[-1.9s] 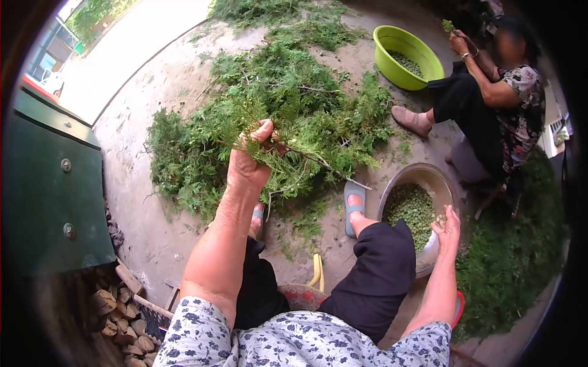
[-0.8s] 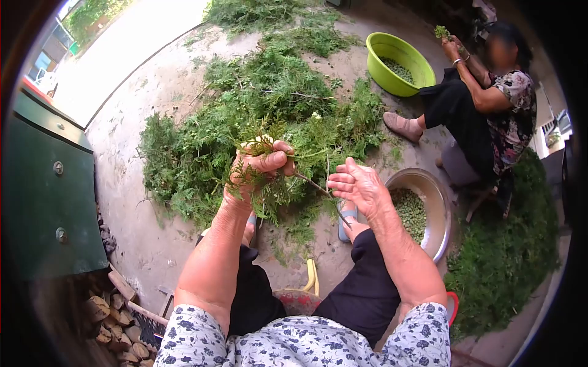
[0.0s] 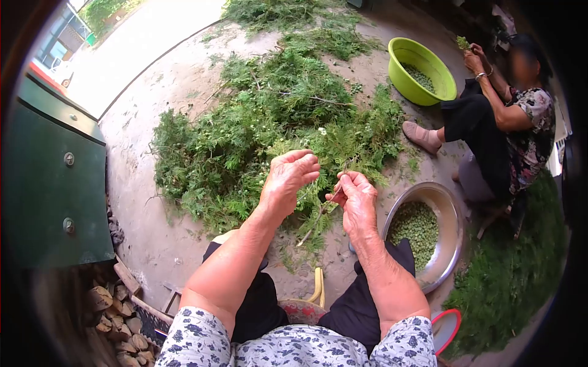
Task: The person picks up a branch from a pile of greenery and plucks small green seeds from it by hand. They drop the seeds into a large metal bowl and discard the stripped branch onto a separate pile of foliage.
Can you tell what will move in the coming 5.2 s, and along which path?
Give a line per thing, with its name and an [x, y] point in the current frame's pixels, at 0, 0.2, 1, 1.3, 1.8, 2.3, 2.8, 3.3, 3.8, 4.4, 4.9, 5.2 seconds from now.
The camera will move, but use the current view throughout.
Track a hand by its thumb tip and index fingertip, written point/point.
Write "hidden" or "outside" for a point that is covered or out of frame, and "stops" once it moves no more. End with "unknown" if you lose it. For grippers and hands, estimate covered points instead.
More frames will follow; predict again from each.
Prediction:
cypress branch with thin brown stem: [329, 176] [318, 179] [309, 180] [323, 187] [318, 182] [291, 172] [302, 159] [262, 87] hidden hidden hidden hidden
small cypress sprig with seeds: hidden hidden hidden hidden hidden hidden hidden hidden hidden [269, 185] [273, 170] [298, 141]
left hand: [310, 153]/[315, 152] [314, 147]/[313, 144] [319, 156]/[322, 159] [333, 172]/[334, 174] [321, 156]/[326, 161] [280, 142]/[298, 139] [241, 130]/[244, 121] [209, 130]/[210, 124] [191, 131]/[194, 127] [192, 133]/[195, 129] [205, 135]/[207, 130] [240, 138]/[241, 131]
right hand: [345, 175]/[340, 173] [332, 183]/[327, 182] [348, 176]/[344, 170] [343, 175]/[343, 162] [425, 173]/[425, 168] [380, 208]/[380, 201] [342, 210]/[344, 205] [314, 109]/[320, 99] [309, 178]/[308, 178] [272, 204]/[276, 195] [279, 182]/[283, 181] [294, 159]/[297, 160]

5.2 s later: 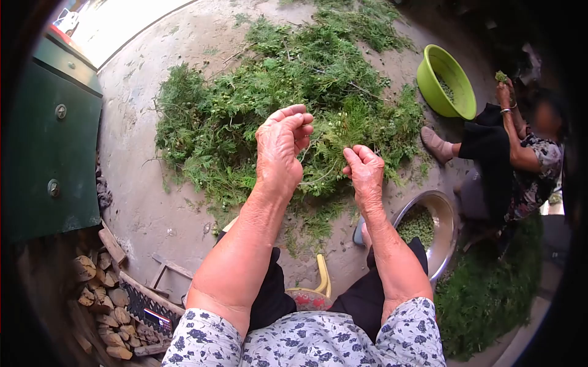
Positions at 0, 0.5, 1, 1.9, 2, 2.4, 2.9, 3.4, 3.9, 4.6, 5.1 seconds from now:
small cypress sprig with seeds: [349, 130] [374, 144] [382, 138] [390, 155] [388, 156] [393, 156] [394, 163] [398, 189] hidden hidden hidden
large forked cypress branch: [314, 158] [314, 158] [314, 158] [314, 158] [314, 158] [314, 158] [314, 158] [314, 158] [314, 158] [314, 158] [314, 146]
left hand: [302, 116]/[301, 108] [377, 141]/[381, 138] [387, 154]/[384, 157] [397, 153]/[397, 154] [396, 153]/[394, 153] [401, 154]/[395, 163] [401, 165]/[395, 169] [391, 203]/[383, 198] [376, 267]/[378, 256] [389, 244]/[387, 241] [385, 234]/[380, 230]
right hand: [345, 150]/[345, 151] [374, 158]/[364, 159] [398, 146]/[405, 132] [413, 155]/[407, 152] [414, 156]/[407, 152] [440, 150]/[431, 146] [416, 151]/[406, 156] [457, 181]/[458, 177] [449, 201]/[450, 199] [293, 198]/[297, 195] [299, 187]/[295, 191]

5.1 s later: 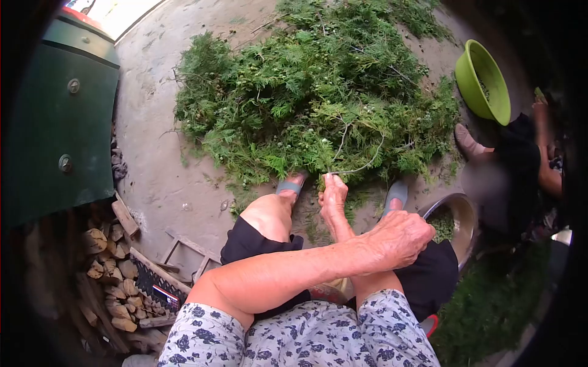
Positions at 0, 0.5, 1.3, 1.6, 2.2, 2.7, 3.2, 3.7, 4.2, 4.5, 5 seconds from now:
large forked cypress branch: [349, 130] [404, 136] [424, 231] [435, 225] [402, 243] [296, 264] [311, 267] [334, 265] [368, 279] [363, 285] [362, 289]
left hand: [419, 246]/[414, 241] [345, 148]/[345, 136] [401, 309]/[401, 289] [381, 249]/[385, 255] [463, 285]/[469, 259] [345, 274]/[357, 256] [369, 295]/[375, 290] [377, 308]/[399, 303] [258, 262]/[258, 258] [224, 283]/[227, 277] [310, 351]/[316, 337]
right hand: [328, 173]/[323, 177] [394, 219]/[385, 221] [399, 340]/[400, 333] [407, 343]/[409, 339] [378, 338]/[382, 333] [342, 331]/[346, 327] [405, 329]/[400, 300] [401, 311]/[398, 303] [415, 339]/[414, 335] [401, 347]/[401, 343] [390, 352]/[390, 348]

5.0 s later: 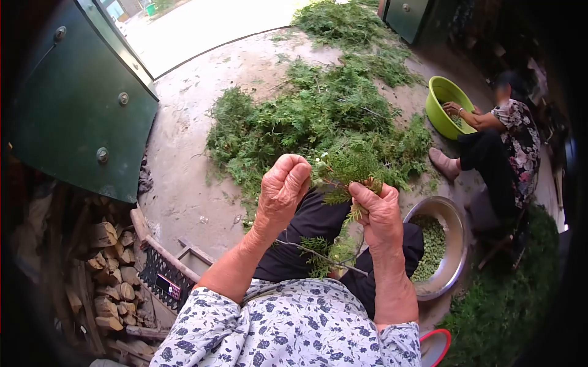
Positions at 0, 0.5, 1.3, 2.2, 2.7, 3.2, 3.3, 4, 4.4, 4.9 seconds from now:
handful of small green seeds: hidden hidden [296, 170] hidden hidden [299, 186] [302, 189] [300, 184] [299, 180] [282, 181]
left hand: [301, 162]/[305, 165] [305, 169]/[305, 162] [284, 147]/[300, 148] [306, 164]/[315, 156] [305, 160]/[309, 153] [296, 172]/[303, 170] [302, 169]/[307, 172] [319, 176]/[318, 184] [302, 176]/[308, 159] [317, 180]/[320, 167]
right hand: [356, 185]/[357, 188] [353, 185]/[351, 185] [351, 192]/[351, 191] [345, 185]/[344, 185] [348, 186]/[346, 185] [357, 178]/[357, 179] [356, 178]/[355, 178] [353, 183]/[353, 184] [363, 180]/[362, 184] [350, 177]/[349, 179]

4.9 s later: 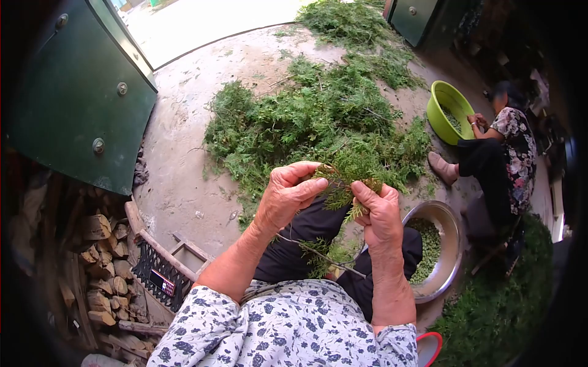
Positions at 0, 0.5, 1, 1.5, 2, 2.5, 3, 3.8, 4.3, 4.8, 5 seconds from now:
large forked cypress branch: [345, 193] [357, 197] [335, 204] [297, 212] [347, 186] [375, 185] [417, 203] [426, 216] [418, 206] [415, 209] [408, 209]
handful of small green seeds: [285, 181] [268, 181] [253, 180] [240, 199] [264, 183] [425, 227] [457, 245] hidden hidden hidden hidden
left hand: [322, 183]/[326, 170] [301, 166]/[301, 161] [247, 166]/[257, 166] [238, 179]/[246, 185] [261, 161]/[273, 165] [436, 208]/[434, 218] [471, 233]/[460, 240] [411, 186]/[413, 187] [420, 177]/[421, 179] [405, 190]/[407, 184] [392, 173]/[398, 168]
right hand: [357, 182]/[355, 184] [370, 179]/[372, 187] [366, 174]/[365, 175] [297, 229]/[305, 220] [352, 189]/[348, 190] [376, 201]/[371, 199] [414, 209]/[406, 210] [435, 223]/[429, 224] [423, 224]/[413, 223] [418, 222]/[411, 222] [409, 221]/[405, 223]

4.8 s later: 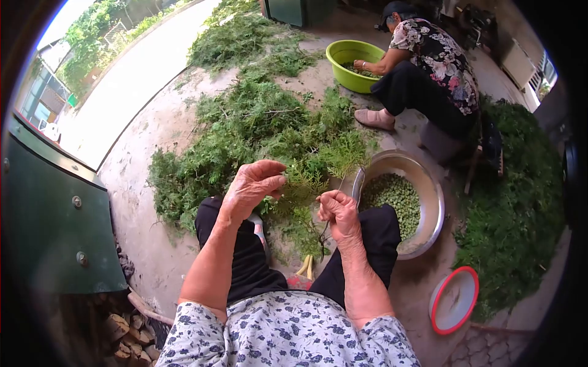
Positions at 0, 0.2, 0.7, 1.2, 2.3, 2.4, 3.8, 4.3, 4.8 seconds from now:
large forked cypress branch: [317, 185] [307, 189] [299, 192] [300, 194] [293, 196] [291, 196] [291, 193] [300, 195] [283, 202]
left hand: [283, 177]/[286, 170] [266, 169]/[268, 161] [250, 170]/[241, 162] [233, 166]/[242, 170] [254, 193]/[255, 179] [258, 191]/[259, 180] [259, 188]/[260, 180] [248, 179]/[249, 177] [246, 186]/[254, 192]
right hand: [325, 196]/[322, 199] [314, 201]/[313, 204] [293, 208]/[295, 211] [301, 205]/[302, 207] [306, 204]/[304, 208] [305, 203]/[304, 208] [296, 208]/[296, 212] [296, 210]/[296, 214] [297, 214]/[297, 218]

